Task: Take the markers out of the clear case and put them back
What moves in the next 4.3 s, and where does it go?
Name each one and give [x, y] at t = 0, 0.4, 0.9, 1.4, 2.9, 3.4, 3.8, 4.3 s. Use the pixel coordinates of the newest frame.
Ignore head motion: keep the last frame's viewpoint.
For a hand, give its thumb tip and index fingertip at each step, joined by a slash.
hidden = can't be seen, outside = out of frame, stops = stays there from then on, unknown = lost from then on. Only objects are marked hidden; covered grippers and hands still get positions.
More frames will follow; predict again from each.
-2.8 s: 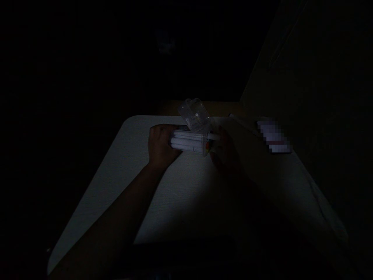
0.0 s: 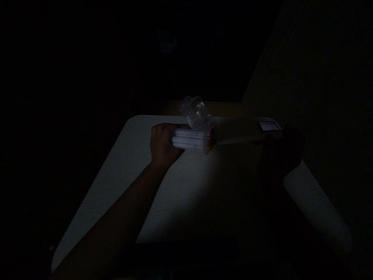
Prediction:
clear plastic marker case with hinged lid: [192, 138] [191, 137] [191, 138] [191, 139] [186, 128] [190, 128] [194, 130] [192, 125]
white marker: [249, 138] [251, 136] [222, 138] [212, 138] hidden hidden hidden hidden
left hand: [184, 141]/[178, 130] [184, 141]/[178, 129] [184, 141]/[179, 130] [184, 142]/[179, 128] [199, 149]/[187, 133] [199, 152]/[189, 133] [196, 155]/[190, 135] [197, 155]/[191, 134]
right hand: [267, 135]/[280, 125] [283, 135]/[302, 128] [246, 144]/[247, 136] [223, 153]/[225, 131] [223, 143]/[227, 130] [224, 127]/[218, 122] [216, 75]/[203, 75] [200, 113]/[184, 103]

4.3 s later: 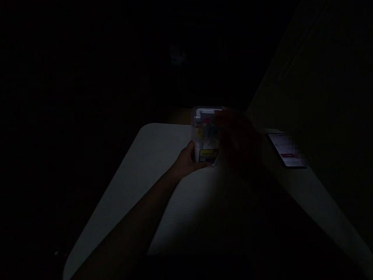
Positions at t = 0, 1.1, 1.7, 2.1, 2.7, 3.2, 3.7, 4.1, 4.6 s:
right hand: [222, 133]/[208, 123] [207, 141]/[205, 120] [218, 136]/[206, 124] [212, 136]/[203, 126] [229, 149]/[229, 141] stops

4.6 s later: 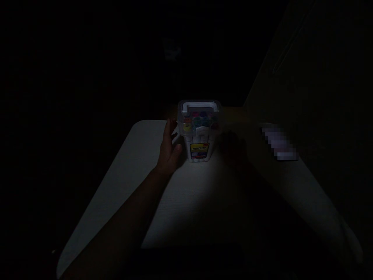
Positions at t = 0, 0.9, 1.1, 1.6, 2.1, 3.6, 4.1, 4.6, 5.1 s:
right hand: [222, 143]/[224, 133] [204, 149]/[189, 124] [204, 137]/[193, 125] [199, 135]/[195, 136] [197, 143]/[193, 139] [219, 120]/[210, 104] [201, 135]/[195, 115] [210, 129]/[202, 110] [218, 121]/[210, 117]

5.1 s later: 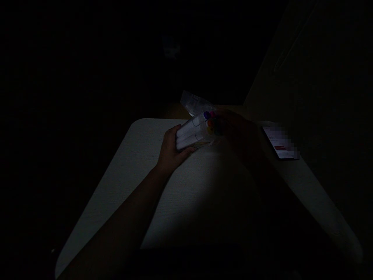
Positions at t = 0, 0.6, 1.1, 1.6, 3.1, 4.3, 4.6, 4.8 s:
clear plastic marker case with hinged lid: [195, 131] [196, 138] [196, 138] [200, 141] [200, 137] [203, 143] stops
white marker: hidden [214, 128] [217, 128] [218, 135] [244, 134] [245, 138] stops
left hand: [195, 150]/[182, 125] [196, 153]/[185, 128] [196, 154]/[185, 128] [198, 155]/[189, 129] [196, 150]/[186, 126] [184, 139]/[187, 134] stops
right hand: [219, 119]/[210, 115] [224, 127]/[218, 128] [232, 127]/[226, 126] [229, 136]/[224, 135] [256, 142]/[255, 139] [224, 146]/[220, 144] [227, 146]/[222, 145] [227, 146]/[222, 144]

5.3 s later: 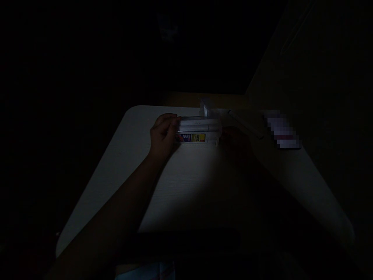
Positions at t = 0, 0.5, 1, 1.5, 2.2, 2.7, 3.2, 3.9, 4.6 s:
white marker: [217, 135] [222, 135] [223, 135] [218, 135] [234, 132] [235, 129] [237, 126] [250, 127] [250, 127]
right hand: [220, 135]/[216, 133] [236, 133]/[232, 132] [233, 135]/[227, 131] [227, 139]/[218, 134] [246, 133]/[239, 127] unknown

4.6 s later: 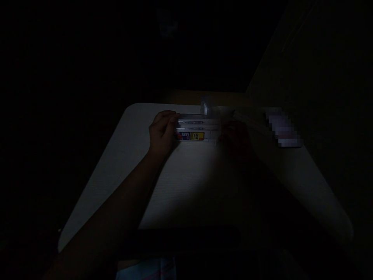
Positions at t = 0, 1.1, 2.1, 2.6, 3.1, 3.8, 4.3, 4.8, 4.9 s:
white marker: hidden [218, 133] [234, 129] [236, 129] [239, 124] [247, 125] stops
right hand: [220, 136]/[217, 130] [225, 136]/[219, 131] [247, 134]/[240, 125] [241, 133]/[236, 126] [246, 129]/[243, 122] [220, 137]/[213, 131] [219, 137]/[212, 135] [223, 137]/[218, 134] [223, 138]/[217, 134]

